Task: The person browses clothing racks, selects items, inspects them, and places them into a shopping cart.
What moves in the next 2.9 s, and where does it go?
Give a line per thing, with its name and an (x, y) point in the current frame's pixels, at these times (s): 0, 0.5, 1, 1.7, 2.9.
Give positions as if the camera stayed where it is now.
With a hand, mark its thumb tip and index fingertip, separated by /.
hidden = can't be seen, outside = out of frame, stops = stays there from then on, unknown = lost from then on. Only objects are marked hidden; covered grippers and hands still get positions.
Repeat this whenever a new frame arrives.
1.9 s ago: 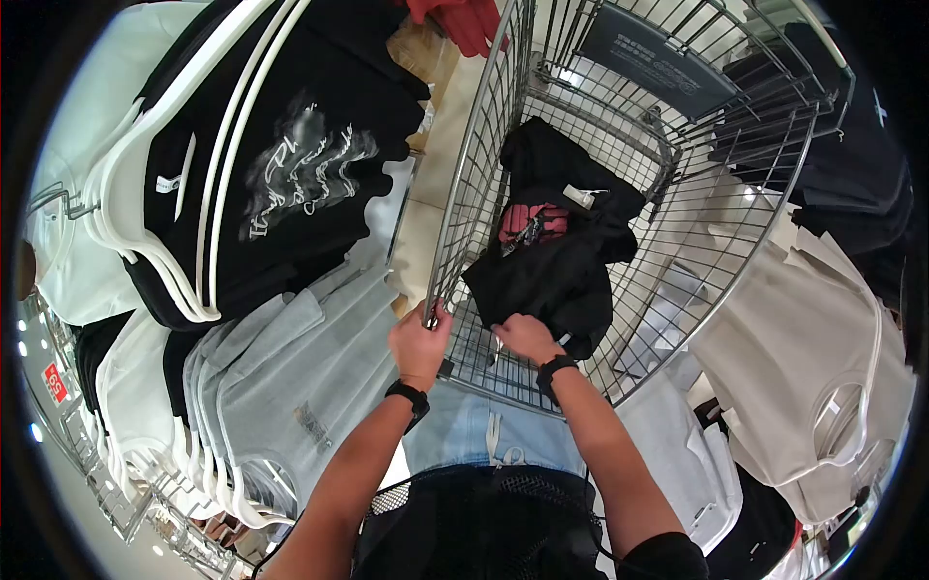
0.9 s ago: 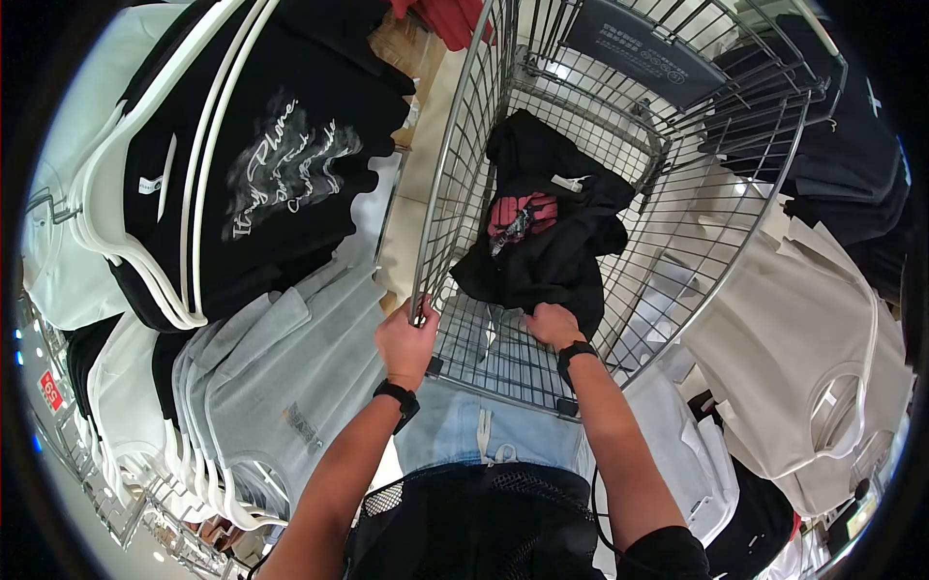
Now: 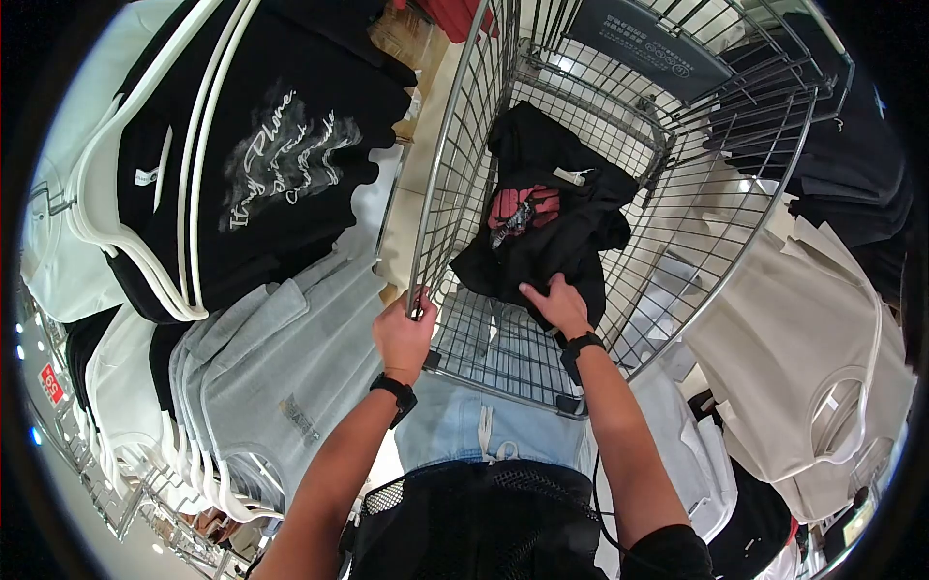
black T-shirt with red print: (537, 246) (529, 244) (506, 303) (516, 342) (462, 297)
left hand: (424, 294)/(422, 287) (423, 294)/(421, 288) (421, 301)/(415, 293) (441, 484)/(439, 486) (401, 436)/(407, 437)
right hand: (528, 285)/(555, 283) (523, 263)/(533, 277) (501, 337)/(515, 343) (527, 381)/(554, 382) (411, 250)/(443, 271)

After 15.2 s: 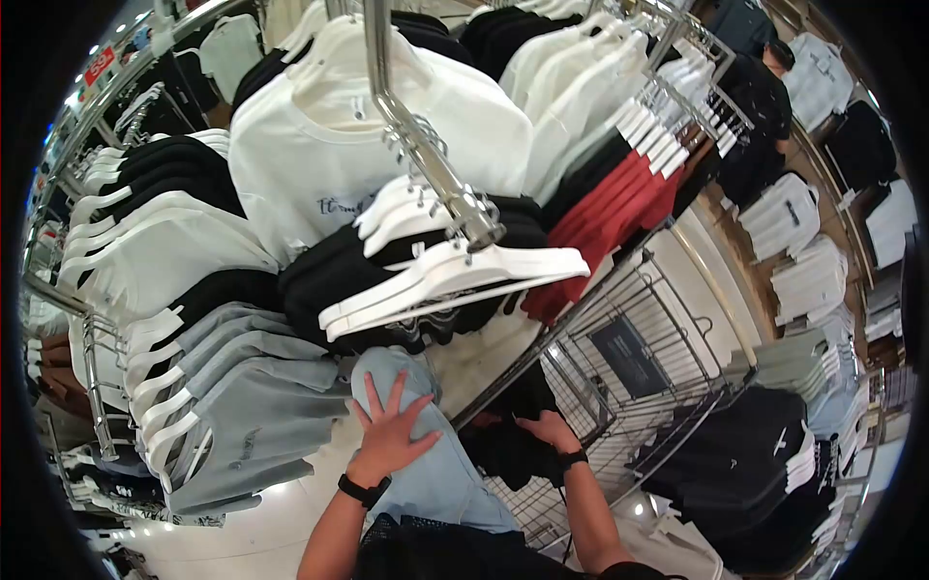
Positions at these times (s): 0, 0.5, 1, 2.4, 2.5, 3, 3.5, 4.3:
right hand: (518, 419)/(537, 418) (495, 461)/(510, 454) (485, 460)/(503, 456) (531, 402)/(526, 416) (553, 390)/(549, 403) (525, 434)/(534, 439) (539, 444)/(546, 442) (522, 443)/(530, 444)

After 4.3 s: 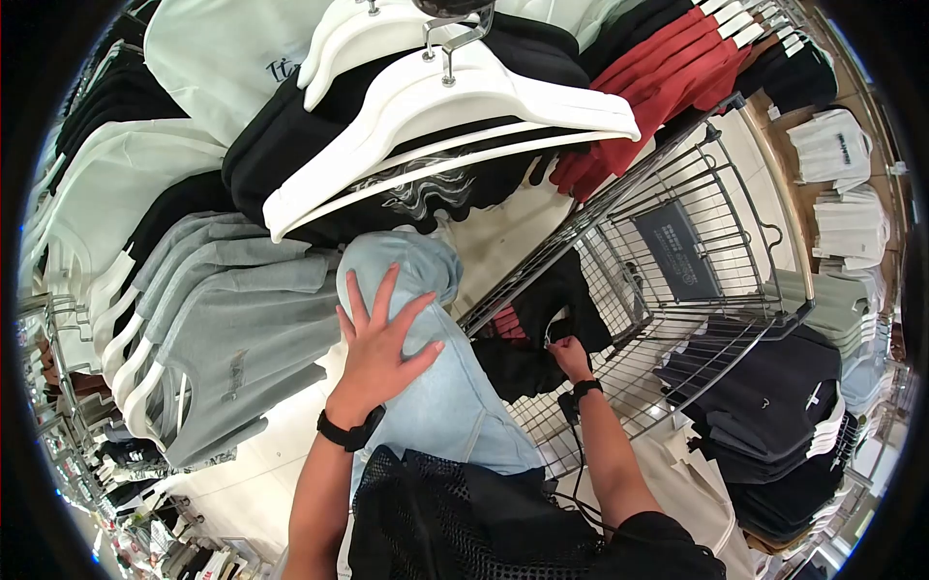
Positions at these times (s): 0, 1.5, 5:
right hand: (549, 341)/(558, 342) (537, 356)/(555, 362) unknown

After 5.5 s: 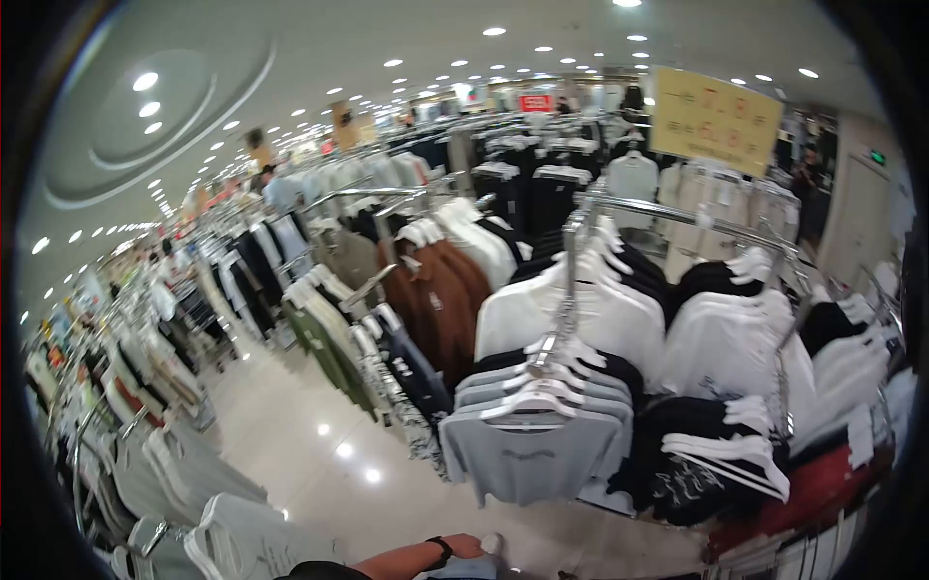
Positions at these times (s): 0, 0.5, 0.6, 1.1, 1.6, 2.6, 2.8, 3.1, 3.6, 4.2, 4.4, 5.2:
black T-shirt with red print: hidden hidden outside outside outside (574, 542) (560, 524) (544, 493) (502, 464) (413, 476) (398, 493) (348, 443)

